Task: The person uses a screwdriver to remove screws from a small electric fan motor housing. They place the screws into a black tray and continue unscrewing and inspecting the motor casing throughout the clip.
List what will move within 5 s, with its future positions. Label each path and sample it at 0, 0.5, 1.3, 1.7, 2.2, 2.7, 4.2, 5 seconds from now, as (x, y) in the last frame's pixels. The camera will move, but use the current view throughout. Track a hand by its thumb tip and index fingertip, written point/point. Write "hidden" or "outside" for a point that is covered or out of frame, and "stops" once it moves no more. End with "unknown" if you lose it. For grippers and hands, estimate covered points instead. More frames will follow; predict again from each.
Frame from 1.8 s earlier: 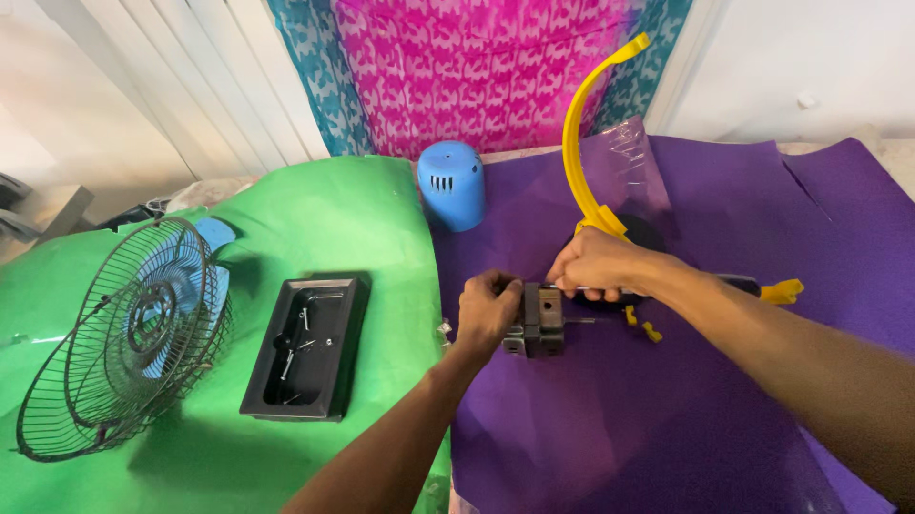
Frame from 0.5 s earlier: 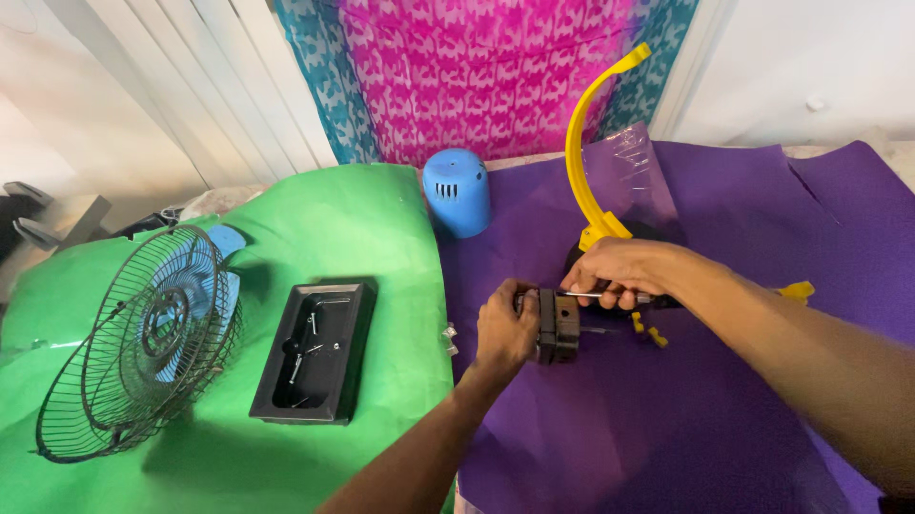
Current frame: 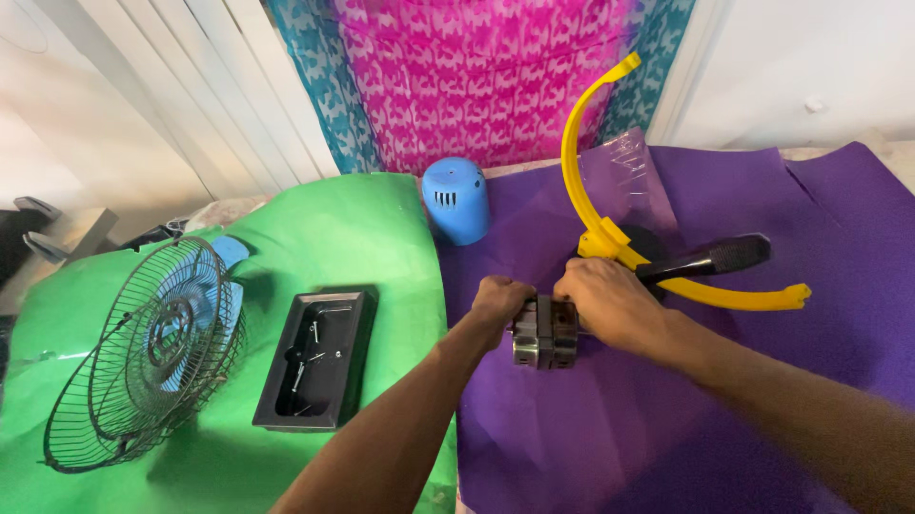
black-handled screwdriver: (678, 267) (656, 323) (680, 278) (652, 314) (688, 315) (697, 306) (687, 275) (684, 292)

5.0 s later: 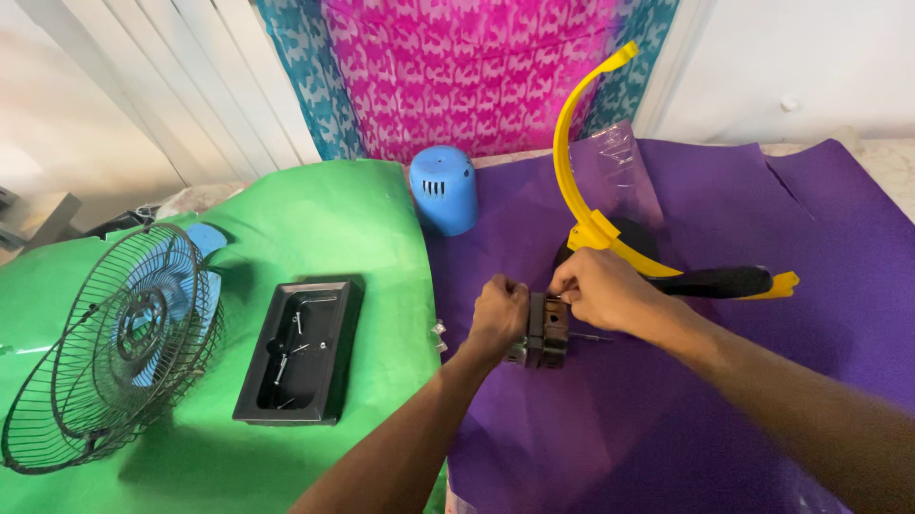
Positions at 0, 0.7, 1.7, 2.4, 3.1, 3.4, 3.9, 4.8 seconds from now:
black-handled screwdriver: (675, 284) (651, 316) (650, 310) (678, 275) (682, 299) (679, 273) (650, 314) (647, 312)

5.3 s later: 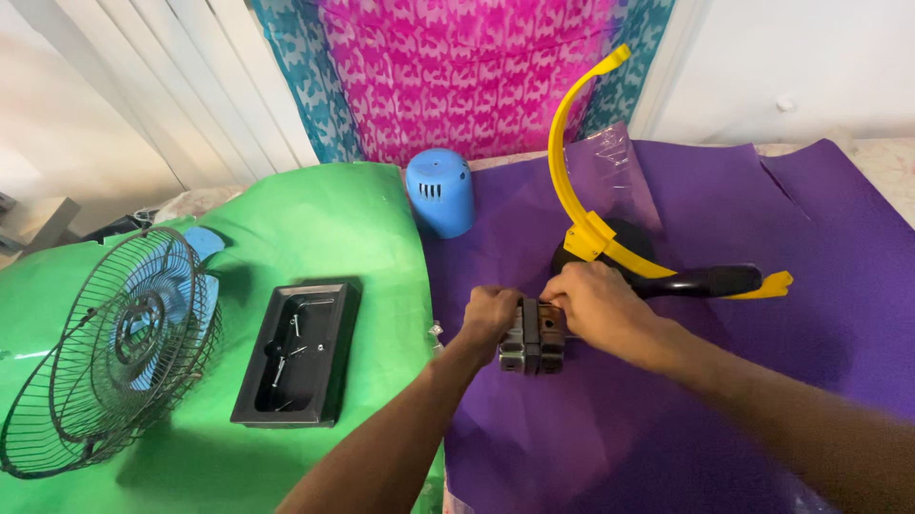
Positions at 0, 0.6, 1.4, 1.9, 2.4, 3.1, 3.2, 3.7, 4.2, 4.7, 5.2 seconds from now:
black-handled screwdriver: (668, 286) (647, 312) (666, 296) (670, 295) (665, 293) (669, 285) (669, 283) (645, 312) (665, 280) (645, 312) (652, 360)
right hand: (551, 300)/(545, 299) (565, 307)/(553, 306) (554, 299)/(542, 294) (554, 300)/(544, 294) (560, 301)/(545, 296) (556, 314)/(549, 312) (563, 313)/(544, 306) (556, 305)/(549, 307) (560, 311)/(544, 309) (556, 305)/(548, 305) (575, 291)/(571, 281)

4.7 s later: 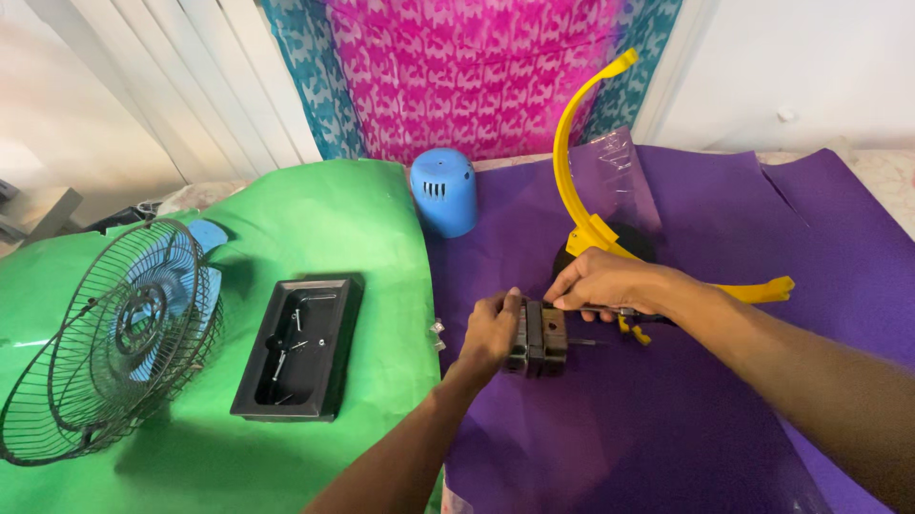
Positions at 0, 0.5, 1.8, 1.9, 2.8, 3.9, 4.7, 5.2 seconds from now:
black-handled screwdriver: (648, 316) (654, 362) (651, 377) stops
left hand: (515, 291)/(524, 304) (517, 294)/(518, 301) (521, 300)/(521, 295) (527, 299)/(526, 294) (531, 292)/(524, 298) stops
right hand: (559, 307)/(551, 307) (578, 293)/(574, 283) (552, 307)/(549, 308) (555, 308)/(551, 310) (556, 320)/(555, 310) (565, 315)/(560, 306) (554, 317)/(554, 319) (559, 313)/(554, 314)

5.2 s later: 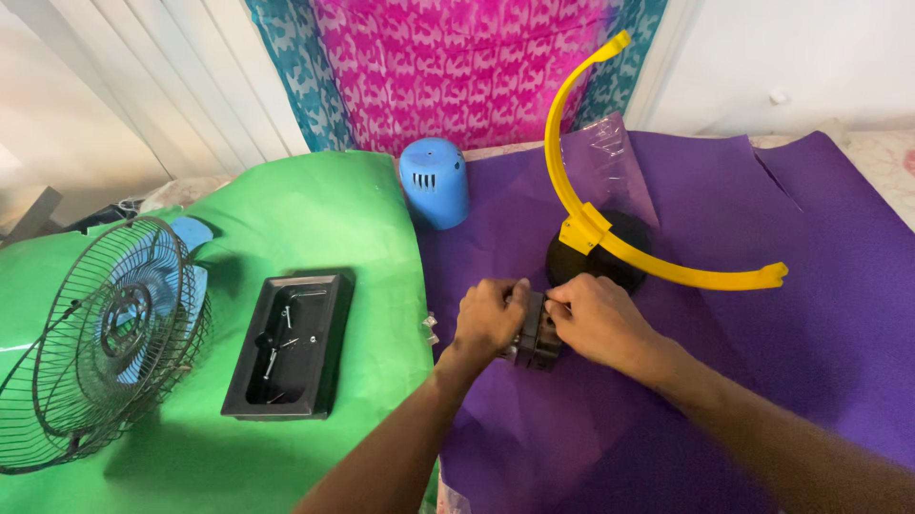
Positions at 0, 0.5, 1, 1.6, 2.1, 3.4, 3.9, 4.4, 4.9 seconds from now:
left hand: (523, 284)/(520, 293) (533, 293)/(537, 285) (515, 285)/(515, 295) (525, 279)/(519, 289) (531, 299)/(532, 284) (528, 289)/(528, 286) (527, 292)/(528, 280) (524, 290)/(525, 287) (482, 302)/(495, 298)
right hand: (550, 305)/(545, 307) (553, 301)/(542, 306) (553, 312)/(550, 305) (548, 301)/(547, 308) (550, 294)/(549, 278) (552, 298)/(548, 308) (553, 307)/(556, 304) (546, 306)/(554, 321) (564, 308)/(564, 313)

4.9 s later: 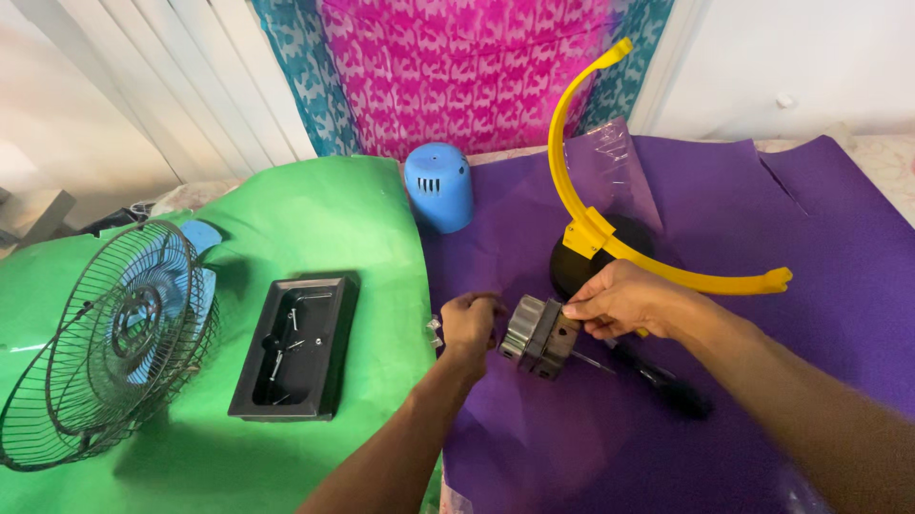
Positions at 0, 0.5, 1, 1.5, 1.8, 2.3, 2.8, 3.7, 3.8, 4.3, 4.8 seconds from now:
long silver screw: (563, 306) (570, 278) (504, 295) (428, 297) (399, 304) (348, 316) (293, 329) stops
left hand: (487, 304)/(500, 300) (492, 293)/(501, 268) (477, 256)/(526, 249) (413, 286)/(420, 268) (316, 280)/(319, 272) (294, 284)/(293, 285) (441, 335)/(445, 327) (348, 290)/(336, 289) (330, 304)/(320, 302) (336, 298)/(337, 293) (502, 282)/(492, 291)
right hand: (569, 311)/(570, 316) (581, 284)/(578, 274) (507, 285)/(499, 271) (438, 296)/(427, 272) (435, 306)/(426, 285) (481, 300)/(471, 282) (500, 295)/(490, 285) (515, 296)/(502, 285) (512, 297)/(500, 285) (514, 294)/(501, 288) (541, 315)/(568, 309)

